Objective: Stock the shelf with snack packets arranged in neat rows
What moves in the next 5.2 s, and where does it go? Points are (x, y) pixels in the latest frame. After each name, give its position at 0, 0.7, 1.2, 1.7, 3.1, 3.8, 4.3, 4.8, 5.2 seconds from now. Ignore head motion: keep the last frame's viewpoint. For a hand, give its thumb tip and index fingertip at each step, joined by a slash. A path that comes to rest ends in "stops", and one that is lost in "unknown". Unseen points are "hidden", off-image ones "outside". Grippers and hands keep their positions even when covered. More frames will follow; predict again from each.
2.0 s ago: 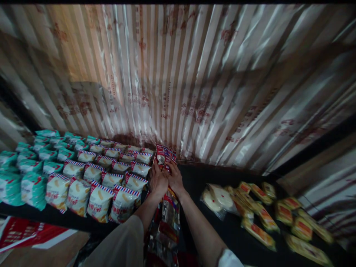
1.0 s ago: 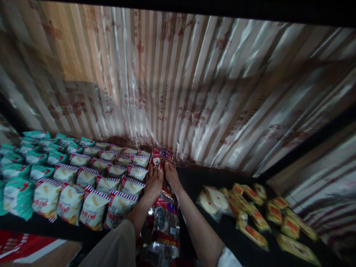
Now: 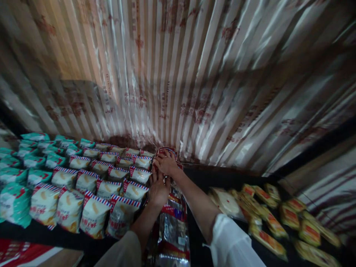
red and silver snack packet: (165, 168) (168, 175) (172, 178) (171, 180) (168, 178) (167, 179) (166, 178) (162, 176) (159, 175)
left hand: (167, 178)/(162, 169) (168, 179)/(161, 170) (167, 179)/(162, 172) (168, 179)/(163, 172) (166, 178)/(160, 168) (168, 180)/(163, 170) (176, 252)/(174, 225) (168, 264)/(169, 239) outside/(166, 237)
right hand: (154, 160)/(153, 160) (176, 164)/(177, 158) (184, 184)/(183, 177) (183, 186)/(180, 178) (182, 186)/(180, 177) (182, 185)/(179, 176) (181, 184)/(180, 176) (172, 179)/(174, 170) (164, 178)/(169, 169)

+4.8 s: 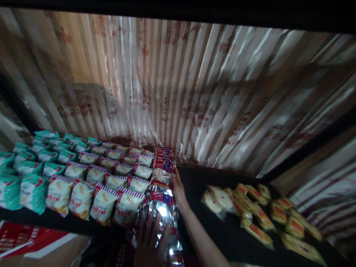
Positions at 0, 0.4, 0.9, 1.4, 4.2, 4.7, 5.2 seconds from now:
red and silver snack packet: (163, 174) (162, 172) (164, 172) (164, 171) (162, 161) stops
left hand: (169, 248)/(170, 226) (169, 251)/(168, 224) (169, 253)/(167, 224) (169, 258)/(167, 228) unknown
right hand: (173, 174)/(175, 168) (165, 174)/(170, 166) (152, 178)/(155, 168) (154, 179)/(157, 168) outside outside outside

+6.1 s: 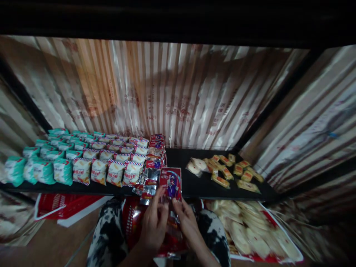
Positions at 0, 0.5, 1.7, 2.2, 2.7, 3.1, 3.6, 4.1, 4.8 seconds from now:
red and silver snack packet: (170, 191) (162, 168) (158, 158) stops
left hand: (162, 203)/(161, 189) (151, 180)/(153, 173) (153, 176)/(153, 168) (149, 183)/(149, 172) (151, 206)/(141, 190) (151, 206)/(142, 190) (156, 175)/(155, 165) (162, 164)/(160, 156) (162, 164)/(160, 157)
right hand: (173, 198)/(169, 194) (164, 162)/(163, 162) (152, 157)/(152, 151) (158, 156)/(159, 151) (172, 182)/(174, 179) (168, 181)/(169, 178) (172, 171)/(172, 169) (174, 162)/(173, 162) (168, 161)/(165, 160)

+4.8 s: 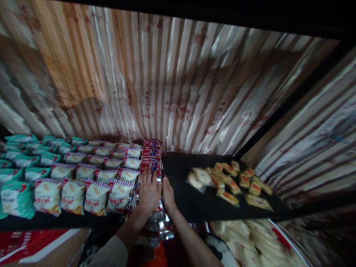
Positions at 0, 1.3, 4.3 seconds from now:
orange snack packet: (157, 257) (157, 257) outside
left hand: (159, 181)/(156, 171) (118, 224)/(122, 212) outside
right hand: (166, 177)/(162, 173) (172, 220)/(171, 207) outside/(184, 251)

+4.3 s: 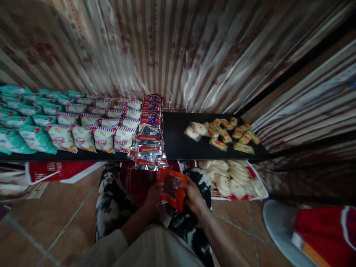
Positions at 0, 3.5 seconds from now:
orange snack packet: (173, 189) (180, 111)
left hand: (166, 189)/(165, 186) (185, 126)/(184, 121)

